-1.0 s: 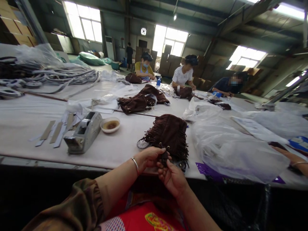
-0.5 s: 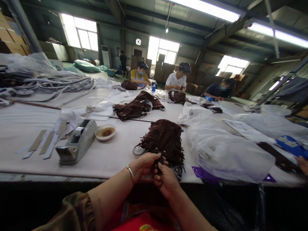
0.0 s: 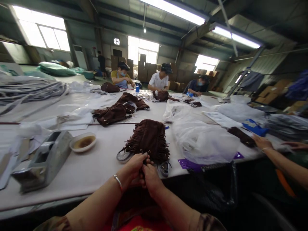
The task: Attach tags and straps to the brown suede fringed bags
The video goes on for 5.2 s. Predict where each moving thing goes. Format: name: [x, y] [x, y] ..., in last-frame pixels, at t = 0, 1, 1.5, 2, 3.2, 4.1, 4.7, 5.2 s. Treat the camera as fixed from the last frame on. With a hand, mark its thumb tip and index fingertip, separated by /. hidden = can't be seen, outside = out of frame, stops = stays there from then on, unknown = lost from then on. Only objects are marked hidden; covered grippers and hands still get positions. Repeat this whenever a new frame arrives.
white tissue paper sheet: hidden hidden hidden hidden [156, 177] [143, 169] [147, 163] [149, 162]

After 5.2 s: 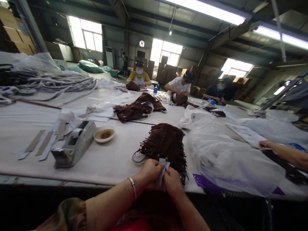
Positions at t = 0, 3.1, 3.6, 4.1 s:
brown suede fringed bag: [165, 146] [144, 138] [156, 146] [157, 141]
white tissue paper sheet: [163, 169] hidden hidden [150, 162]
piece of clear tape: hidden [37, 167] [53, 173] [145, 158]
left hand: [164, 164]/[161, 172] outside outside [155, 163]/[156, 169]
right hand: [163, 168]/[160, 170] [29, 168]/[41, 170] [55, 175]/[47, 179] [144, 157]/[149, 164]

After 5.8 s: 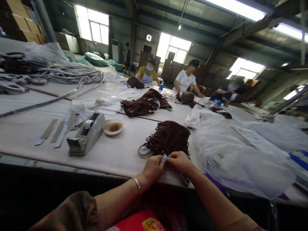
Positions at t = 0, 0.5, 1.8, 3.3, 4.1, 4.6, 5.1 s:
brown suede fringed bag: [169, 139] [170, 140] [170, 143] [151, 134] [162, 139] [169, 142] [169, 142]
piece of clear tape: hidden hidden hidden [63, 137] [89, 170] [161, 169] hidden
left hand: [165, 159]/[167, 161] [168, 159]/[168, 161] [166, 165]/[166, 173] outside unknown
right hand: [168, 159]/[167, 162] [168, 160]/[168, 159] [163, 163]/[162, 169] [57, 139]/[64, 141] [89, 168]/[87, 173] [161, 167]/[164, 173] [161, 168]/[162, 172]

